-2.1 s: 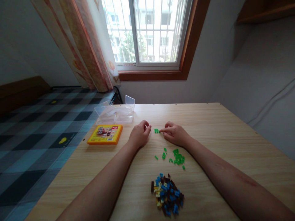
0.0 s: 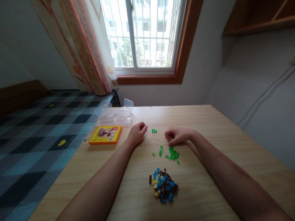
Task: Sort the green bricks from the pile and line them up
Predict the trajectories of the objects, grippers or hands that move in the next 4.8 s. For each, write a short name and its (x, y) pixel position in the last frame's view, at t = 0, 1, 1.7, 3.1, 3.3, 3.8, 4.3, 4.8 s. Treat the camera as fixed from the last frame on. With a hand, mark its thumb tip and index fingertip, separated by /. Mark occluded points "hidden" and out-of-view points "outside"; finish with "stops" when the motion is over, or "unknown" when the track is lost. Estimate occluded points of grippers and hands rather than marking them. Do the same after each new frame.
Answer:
small green brick: (170, 146) (163, 131) (164, 132) (159, 132) stops
left hand: (147, 127)/(144, 131) (147, 127)/(145, 131) (148, 127)/(145, 131) (151, 134)/(156, 131) (152, 135)/(157, 131) (152, 135)/(157, 131) (150, 132)/(154, 125) (146, 129)/(148, 123)
right hand: (171, 145)/(171, 141) (166, 132)/(163, 133) (166, 131)/(164, 133) (161, 133)/(158, 134) stops

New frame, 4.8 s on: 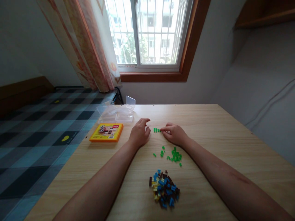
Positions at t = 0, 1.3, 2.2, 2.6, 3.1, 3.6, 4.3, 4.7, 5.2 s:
small green brick: hidden (177, 151) (175, 137) (170, 133) (168, 132) (164, 131) stops
left hand: (147, 128)/(150, 122) (143, 125)/(144, 122) (143, 125)/(144, 123) (144, 125)/(145, 122) (145, 126)/(147, 123) stops
right hand: (163, 132)/(160, 132) (180, 152)/(176, 144) (180, 140)/(172, 138) (172, 134)/(168, 135) (171, 132)/(169, 132) (165, 130)/(162, 131) stops

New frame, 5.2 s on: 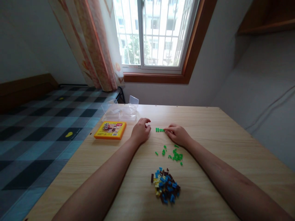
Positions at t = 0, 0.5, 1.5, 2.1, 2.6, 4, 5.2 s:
left hand: (148, 126)/(150, 123) (149, 127)/(151, 126) (155, 144)/(150, 144) (164, 147)/(152, 146) (162, 149)/(151, 146) (165, 144)/(152, 144) (162, 147)/(151, 144)
right hand: (166, 131)/(163, 131) (168, 129)/(165, 129) (181, 138)/(178, 141) (180, 144)/(177, 148) (180, 143)/(175, 146) (185, 137)/(184, 149) (185, 138)/(179, 145)

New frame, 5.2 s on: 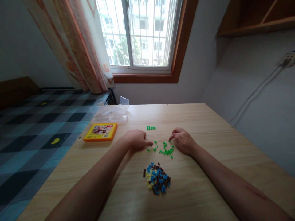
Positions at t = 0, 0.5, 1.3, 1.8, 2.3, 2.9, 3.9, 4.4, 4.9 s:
small green brick: (169, 142) (158, 139) stops
left hand: (153, 144)/(144, 143) (157, 140)/(144, 142) (158, 142)/(144, 143) (157, 142)/(143, 143) (156, 142)/(143, 143) (148, 148)/(141, 143) (149, 146)/(142, 143) stops
right hand: (174, 133)/(169, 141) (169, 138)/(162, 139) (177, 143)/(174, 150) (172, 150)/(169, 158) (171, 146)/(164, 148) (173, 136)/(167, 140) (170, 139)/(164, 141) (169, 141)/(162, 142) (171, 141)/(164, 145)

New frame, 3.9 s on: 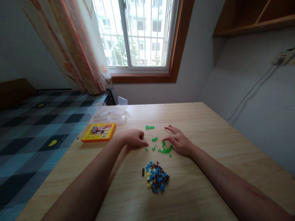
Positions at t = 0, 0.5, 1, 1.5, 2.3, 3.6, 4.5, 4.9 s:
left hand: (148, 145)/(141, 143) (148, 145)/(140, 143) (147, 145)/(140, 143) (147, 145)/(140, 142) (161, 145)/(159, 142) (146, 128)/(146, 129) (137, 118)/(139, 128) (132, 117)/(135, 128)
right hand: (168, 138)/(163, 141) (167, 140)/(161, 141) (169, 140)/(162, 145) (169, 139)/(163, 145) (175, 131)/(170, 142) (173, 145)/(171, 147) (157, 133)/(157, 134) (157, 140)/(155, 139)

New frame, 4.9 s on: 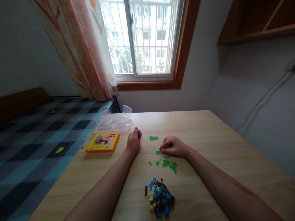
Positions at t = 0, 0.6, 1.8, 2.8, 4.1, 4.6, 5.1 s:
small green brick: (160, 150) (161, 144) (163, 143) (159, 138) stops
small green brick: (158, 152) (158, 152) (158, 152) (160, 150) (160, 150) (161, 149) (163, 140)
left hand: (137, 127)/(140, 138) (155, 143)/(151, 149) (157, 149)/(161, 148) (157, 152)/(162, 150) (152, 148)/(155, 148) (153, 152)/(156, 151) (157, 150)/(160, 151)
right hand: (161, 152)/(160, 151) (162, 143)/(160, 143) (167, 142)/(163, 144) (167, 139)/(159, 137) (164, 146)/(159, 145) (162, 148)/(160, 149) (165, 140)/(162, 140)

